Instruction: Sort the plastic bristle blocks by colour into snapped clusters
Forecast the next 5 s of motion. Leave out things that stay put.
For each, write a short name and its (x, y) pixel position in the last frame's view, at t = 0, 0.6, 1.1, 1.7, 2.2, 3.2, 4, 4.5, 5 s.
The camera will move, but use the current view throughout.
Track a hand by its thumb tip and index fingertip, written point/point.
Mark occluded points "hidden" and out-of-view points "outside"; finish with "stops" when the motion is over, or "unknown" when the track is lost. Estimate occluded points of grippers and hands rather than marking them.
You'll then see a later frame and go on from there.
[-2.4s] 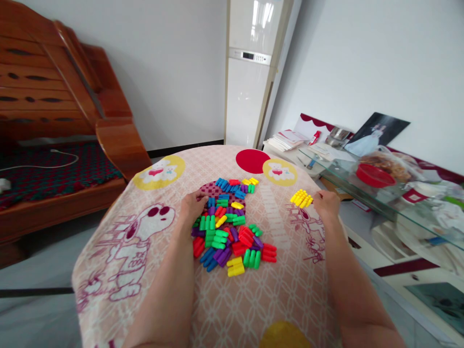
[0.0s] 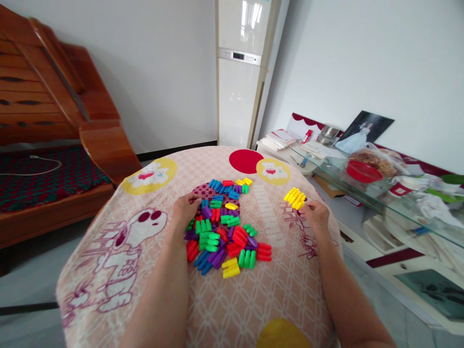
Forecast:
yellow bristle block: (231, 268) (233, 266) (250, 237) (292, 206) stops
yellow bristle block: (247, 181) (247, 181) (247, 181) (247, 181) (247, 181) (249, 182) (290, 189) stops
yellow bristle block: (240, 182) (240, 182) (240, 182) (240, 182) (240, 182) (240, 182) (240, 182) (240, 182) (252, 184)
right hand: (304, 206)/(302, 205) (238, 265)/(239, 262) (252, 242)/(255, 245) (295, 209)/(293, 210) (295, 205)/(293, 205) (250, 182)/(248, 182) (295, 185)/(287, 187) (286, 181)/(278, 183) (234, 183)/(236, 176)

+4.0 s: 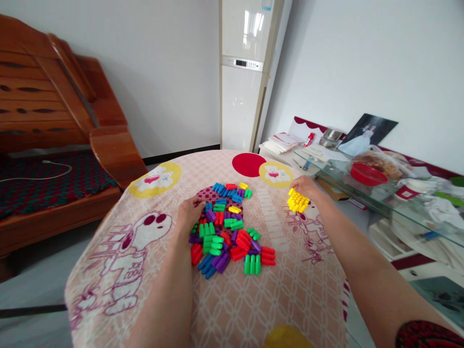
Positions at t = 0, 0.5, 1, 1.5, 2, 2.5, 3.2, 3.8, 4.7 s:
yellow bristle block: (244, 186) (244, 186) (255, 188) (267, 190) (288, 196) stops
yellow bristle block: (235, 210) (235, 210) (235, 210) (235, 210) (235, 210) (235, 210) (234, 209) (274, 199) (289, 200)
right hand: (298, 188)/(289, 190) (289, 184)/(281, 186) (236, 186)/(239, 180) (268, 186)/(263, 186) (291, 191)/(285, 193) (271, 195)/(265, 197) (234, 216)/(233, 212) (274, 194)/(278, 197) (263, 216)/(265, 224)

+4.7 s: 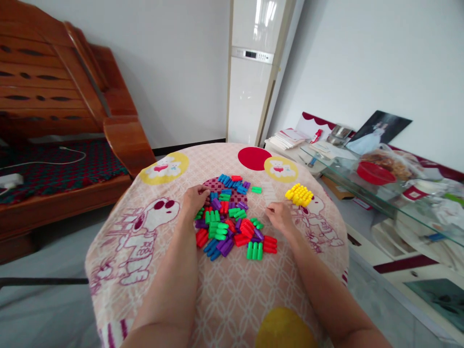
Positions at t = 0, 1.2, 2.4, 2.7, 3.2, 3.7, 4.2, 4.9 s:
red bristle block: (270, 245) (270, 245) (270, 245) (270, 245) (251, 240) (233, 235) stops
green bristle block: (254, 250) (254, 250) (254, 250) (254, 250) (237, 241) (220, 232) stops
blue bristle block: (212, 249) (212, 249) (212, 249) (212, 249) (198, 254) (201, 240) stops
left hand: (208, 192)/(211, 191) (222, 188)/(224, 186) (191, 178)/(192, 174) (182, 179)/(184, 176) (188, 180)/(190, 177) (200, 182)/(202, 179) (200, 186)/(203, 183) (194, 185)/(197, 181)
right hand: (266, 208)/(268, 215) (274, 195)/(276, 185) (227, 200)/(225, 194) (230, 242)/(223, 217) (206, 259)/(192, 243) (221, 220)/(215, 205) (240, 183)/(235, 183) (232, 175)/(231, 172)

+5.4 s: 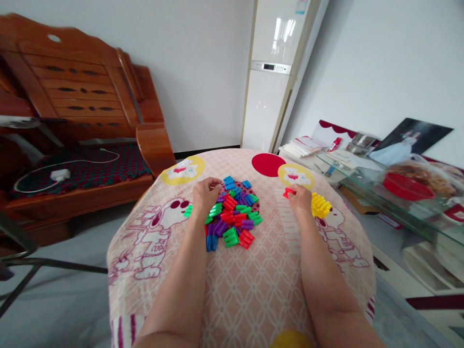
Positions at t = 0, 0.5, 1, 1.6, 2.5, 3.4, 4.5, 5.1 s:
red bristle block: (230, 202) (230, 202) (233, 205) (243, 198) (281, 199) stops
red bristle block: (228, 217) (228, 217) (228, 217) (228, 217) (228, 217) (228, 217) (228, 211) (288, 205)
left hand: (220, 186)/(222, 184) (226, 195)/(229, 191) (232, 207)/(232, 205) (243, 194)/(240, 192) (223, 193)/(227, 190) (233, 201)/(238, 203) (228, 196)/(233, 197) (227, 192)/(229, 193)
right hand: (290, 193)/(287, 188) (282, 193)/(279, 188) (294, 186)/(290, 180) (246, 200)/(247, 203) (285, 195)/(285, 197) (245, 209)/(245, 210) (229, 215)/(230, 215) (297, 203)/(289, 203)

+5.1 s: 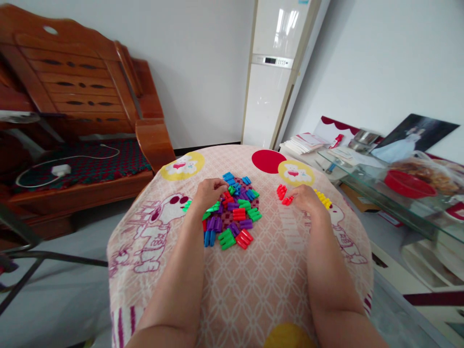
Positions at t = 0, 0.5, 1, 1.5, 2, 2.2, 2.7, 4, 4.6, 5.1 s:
red bristle block: (239, 214) (239, 214) (239, 214) (239, 214) (240, 213) (242, 205) (243, 198) (285, 197) (282, 202) (284, 202)
left hand: (226, 188)/(228, 189) (226, 188)/(228, 189) (224, 189)/(227, 190) (223, 189)/(226, 189) (227, 190)/(230, 189) (235, 193)/(240, 194) (241, 198)/(244, 195) (237, 190)/(239, 192) (234, 190)/(234, 191) (230, 188)/(230, 190)
right hand: (296, 199)/(288, 199) (288, 203)/(288, 203) unknown

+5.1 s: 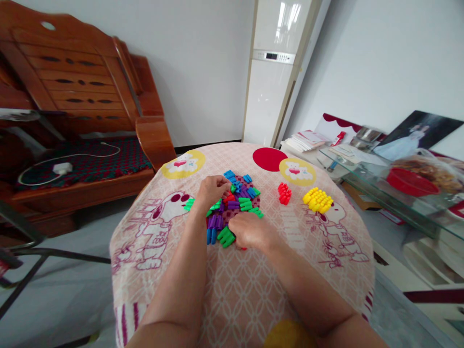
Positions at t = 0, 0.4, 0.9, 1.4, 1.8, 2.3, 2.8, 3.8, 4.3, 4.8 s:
red bristle block: (243, 245) (253, 200) (249, 183) (280, 181) (279, 193) (281, 192) (283, 191) hidden hidden hidden
red bristle block: hidden hidden hidden hidden (228, 196) (227, 192) (242, 185) (278, 196) (281, 199) hidden
red bristle block: hidden hidden hidden hidden hidden hidden hidden (231, 198) (238, 192) (245, 187)
left hand: (231, 186)/(231, 188) (245, 194)/(248, 193) (248, 188)/(247, 188) (238, 185)/(239, 183) (227, 182)/(229, 180) (226, 194)/(230, 188) (242, 187)/(243, 183) (234, 185)/(236, 182) (231, 200)/(235, 199) (243, 185)/(244, 183)
right hand: (240, 240)/(236, 237) (254, 200)/(248, 191) (252, 188)/(251, 180) (284, 181)/(282, 177) (280, 187)/(279, 185) (270, 183)/(268, 185) (245, 188)/(242, 187) (282, 192)/(278, 194) (283, 177)/(282, 180) (254, 187)/(254, 188)

